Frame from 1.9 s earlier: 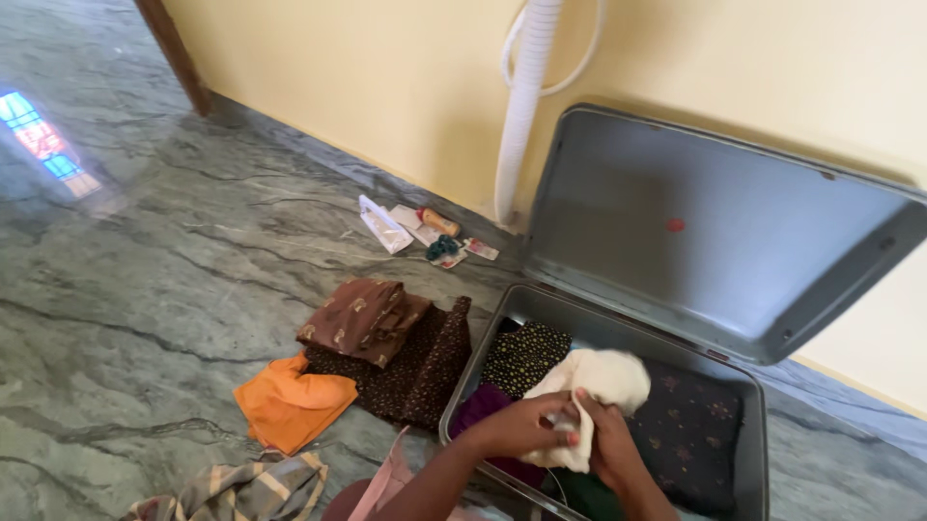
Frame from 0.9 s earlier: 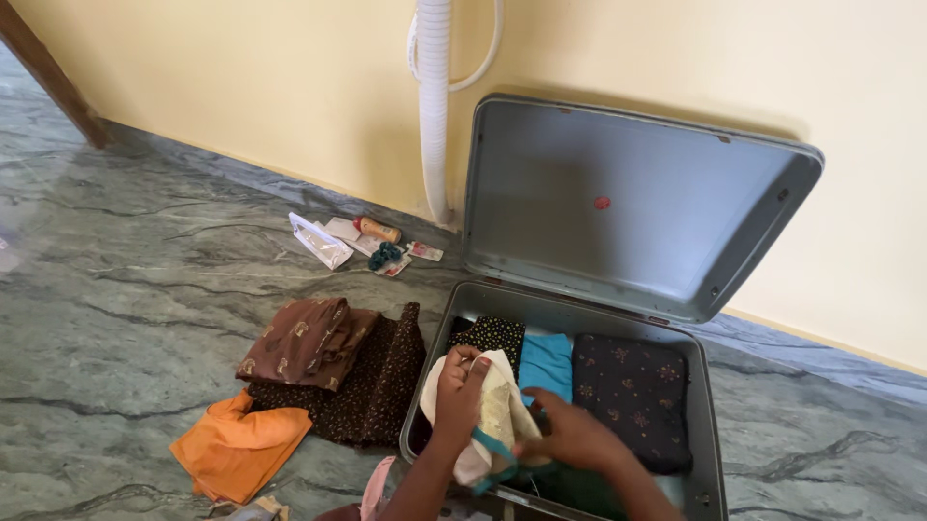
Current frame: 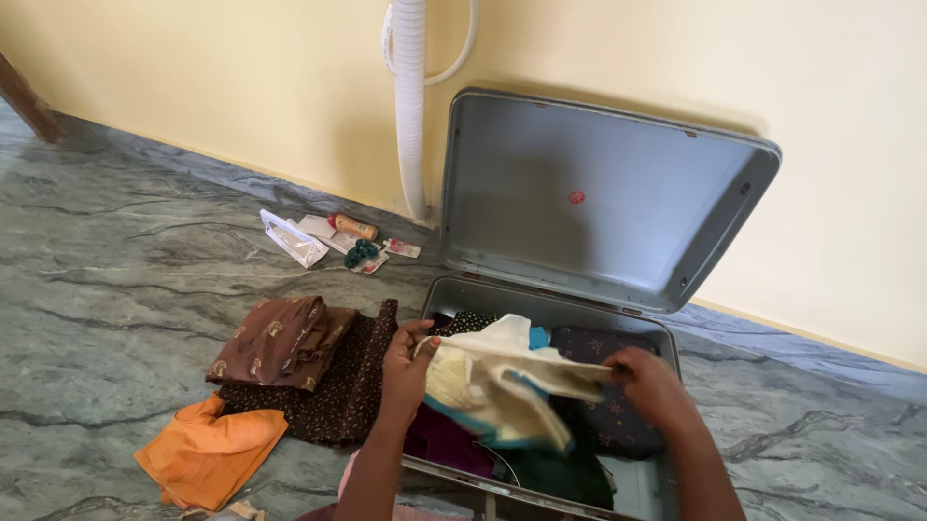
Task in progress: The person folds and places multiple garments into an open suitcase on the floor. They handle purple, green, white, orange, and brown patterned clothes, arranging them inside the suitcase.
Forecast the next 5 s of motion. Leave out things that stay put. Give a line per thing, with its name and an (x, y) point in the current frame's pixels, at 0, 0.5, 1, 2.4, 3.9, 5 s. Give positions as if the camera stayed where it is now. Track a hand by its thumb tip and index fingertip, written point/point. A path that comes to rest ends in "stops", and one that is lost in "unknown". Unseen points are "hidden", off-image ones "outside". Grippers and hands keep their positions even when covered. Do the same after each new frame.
cream blouse with teal trim: (500, 379) (522, 392) (505, 393) (539, 369) (539, 365) (524, 370)
left hand: (438, 338)/(435, 323) (446, 354)/(444, 345) (480, 360)/(478, 355) (437, 334)/(439, 332) (424, 334)/(428, 322) (391, 326)/(394, 324)
right hand: (622, 373)/(607, 358) (670, 331)/(670, 325) (527, 404)/(544, 339) (667, 321)/(680, 314) (680, 335)/(681, 321) (663, 346)/(657, 333)

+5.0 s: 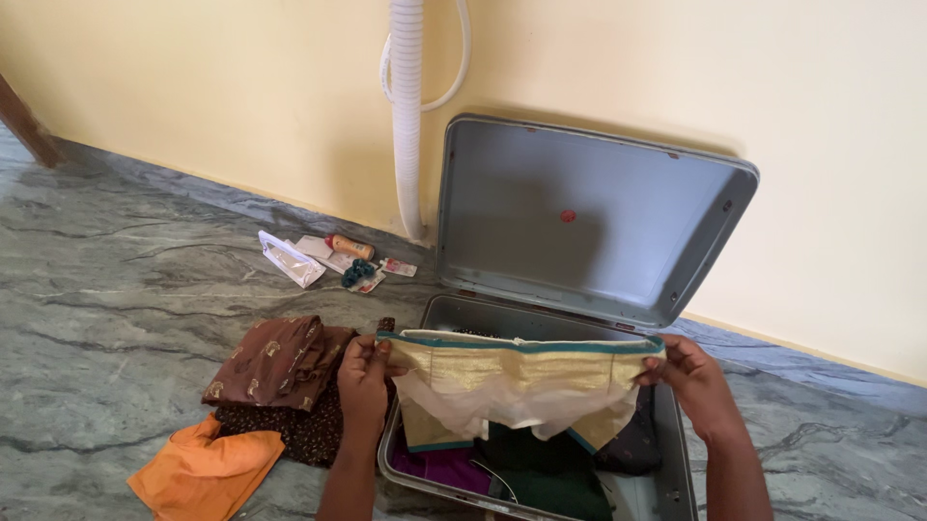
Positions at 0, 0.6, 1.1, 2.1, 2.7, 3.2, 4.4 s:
cream blouse with teal trim: (519, 385) (556, 426) (507, 457) (539, 399) (583, 390) (574, 367) (575, 378)
left hand: (385, 344)/(389, 342) (387, 390)/(397, 400) (515, 407)/(515, 390) (501, 398)/(498, 368) (561, 444)/(550, 408) (525, 431)/(528, 417) (501, 402)/(502, 390)
right hand: (654, 357)/(647, 344) (715, 421)/(702, 426) (538, 407)/(524, 404) (593, 366)/(592, 361) (651, 335)/(655, 333) (668, 341)/(672, 319) (677, 340)/(682, 325)

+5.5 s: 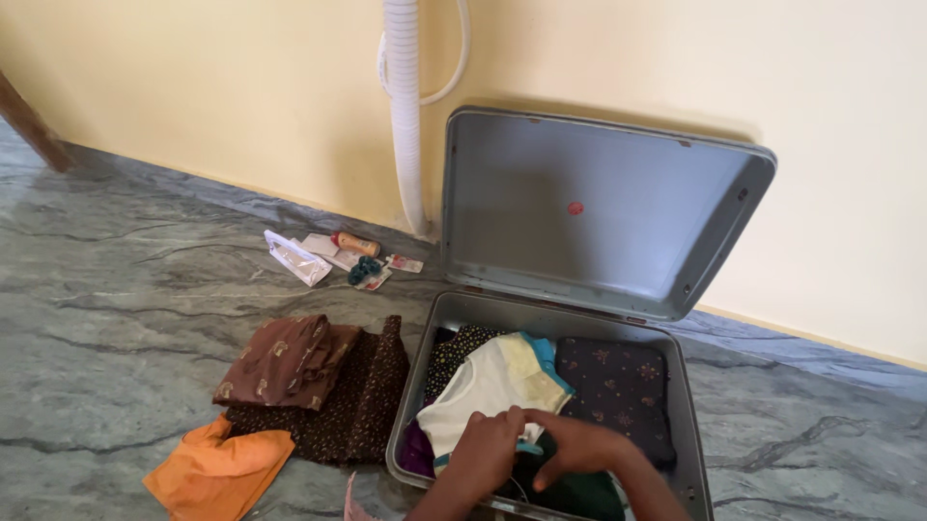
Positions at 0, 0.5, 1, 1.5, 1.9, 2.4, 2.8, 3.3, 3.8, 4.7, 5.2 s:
left hand: (511, 452)/(516, 430) (468, 439)/(463, 405) (479, 396)/(479, 406) (502, 402)/(501, 410) (509, 410)/(512, 421) (505, 400)/(506, 404) (509, 411)/(508, 390) (503, 402)/(500, 394) (510, 421)/(506, 382) (438, 430)/(439, 402) (496, 413)/(497, 371)
right hand: (539, 484)/(518, 414) (537, 416)/(537, 417) (539, 417)/(539, 410) (525, 419)/(505, 386) (511, 426)/(507, 365) (525, 416)/(527, 400) (529, 403)/(536, 392) (534, 409)/(531, 394) (538, 418)/(532, 404) (549, 391)/(562, 356) (500, 437)/(506, 409)

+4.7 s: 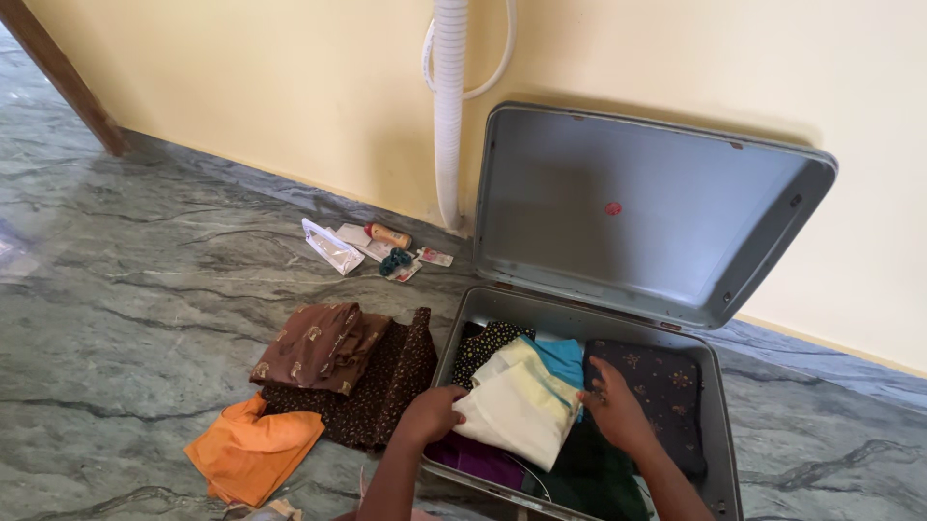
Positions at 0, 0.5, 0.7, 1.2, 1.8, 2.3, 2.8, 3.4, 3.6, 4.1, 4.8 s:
cream blouse with teal trim: (519, 405) (534, 384) (560, 387) (573, 354) (540, 414) (529, 398) (545, 399) (543, 392) (539, 391) (604, 389) (642, 478)
left hand: (464, 422)/(465, 394) (524, 409)/(526, 367) (526, 410)/(532, 399) (553, 432)/(542, 376) (531, 417)/(532, 402) (519, 419)/(514, 377) (524, 398)/(504, 361) (526, 386)/(527, 375) (528, 388)/(527, 373) (580, 421)/(581, 399) (595, 506)/(592, 463)
right hand: (578, 391)/(592, 356) (525, 434)/(532, 406) (569, 387)/(559, 392) (606, 383)/(590, 364) (544, 464)/(540, 459) (544, 430)/(545, 395) (558, 433)/(551, 410) (581, 387)/(590, 369) (555, 409)/(565, 377) (625, 416)/(613, 379) outside/(664, 519)

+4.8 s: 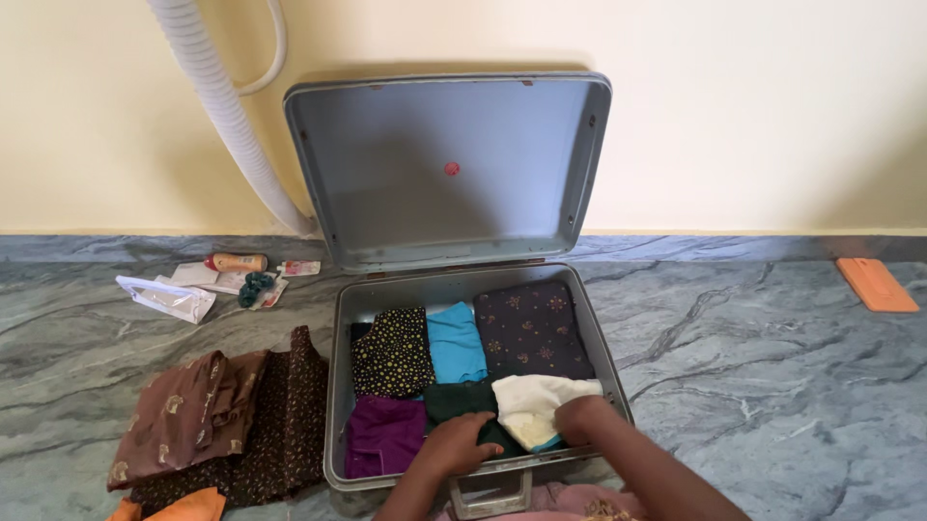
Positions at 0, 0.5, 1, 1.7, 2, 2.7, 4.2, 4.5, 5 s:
orange blouse: (177, 508) (177, 508) (177, 508) (177, 508) (177, 508) (177, 508) outside (252, 424) (471, 328)
left hand: (501, 452)/(492, 414) (506, 452)/(488, 419) (490, 449)/(471, 418) (475, 448)/(453, 423) (433, 402)/(412, 381) (305, 419)/(299, 420) (54, 506)/(60, 489) (73, 467)/(71, 443) (372, 358)/(372, 347)
right hand: (568, 438)/(567, 432) (527, 438)/(557, 394) (516, 398)/(544, 359) (485, 416)/(481, 364) (456, 428)/(446, 384) (434, 420)/(440, 412) (214, 494)/(189, 472) (323, 351)/(298, 327) (499, 330)/(499, 309)

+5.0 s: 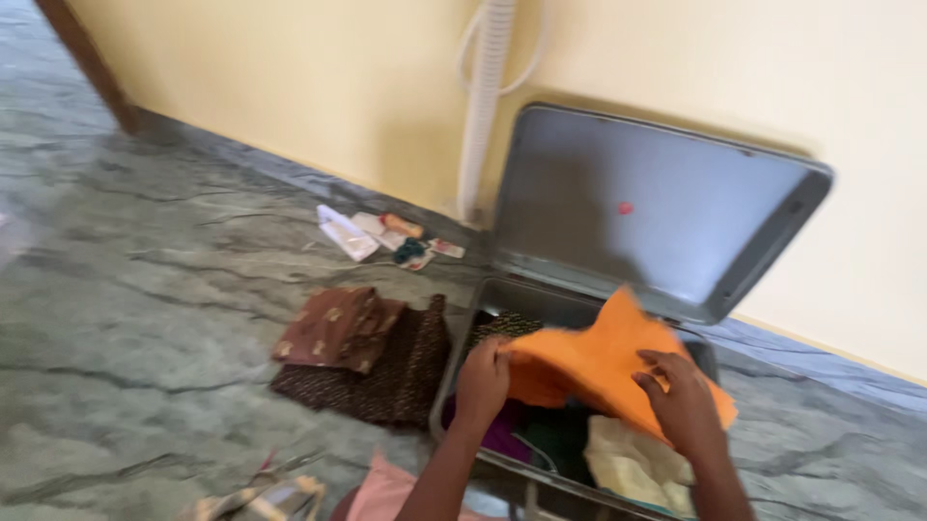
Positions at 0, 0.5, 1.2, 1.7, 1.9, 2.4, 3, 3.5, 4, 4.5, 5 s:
orange blouse: (605, 362) (610, 399) (619, 381) (628, 388) (629, 387) (650, 387) (637, 367) (639, 289) (586, 373) (579, 377) (580, 381)
left hand: (505, 352)/(506, 343) (529, 394)/(529, 382) (528, 381)/(532, 366) (564, 408)/(562, 375) (540, 388)/(542, 375) (535, 378)/(542, 362) (474, 331)/(466, 334) (503, 336)/(499, 310) (497, 367)/(494, 355) (505, 391)/(493, 358) (502, 397)/(491, 381)
right hand: (637, 374)/(641, 355) outside (642, 399)/(637, 388) (598, 395)/(603, 371) (647, 379)/(650, 362) (719, 371)/(726, 356) (810, 378)/(830, 374) (762, 358)/(781, 357) (694, 408)/(684, 401) (666, 430)/(672, 409) (662, 434)/(673, 419)

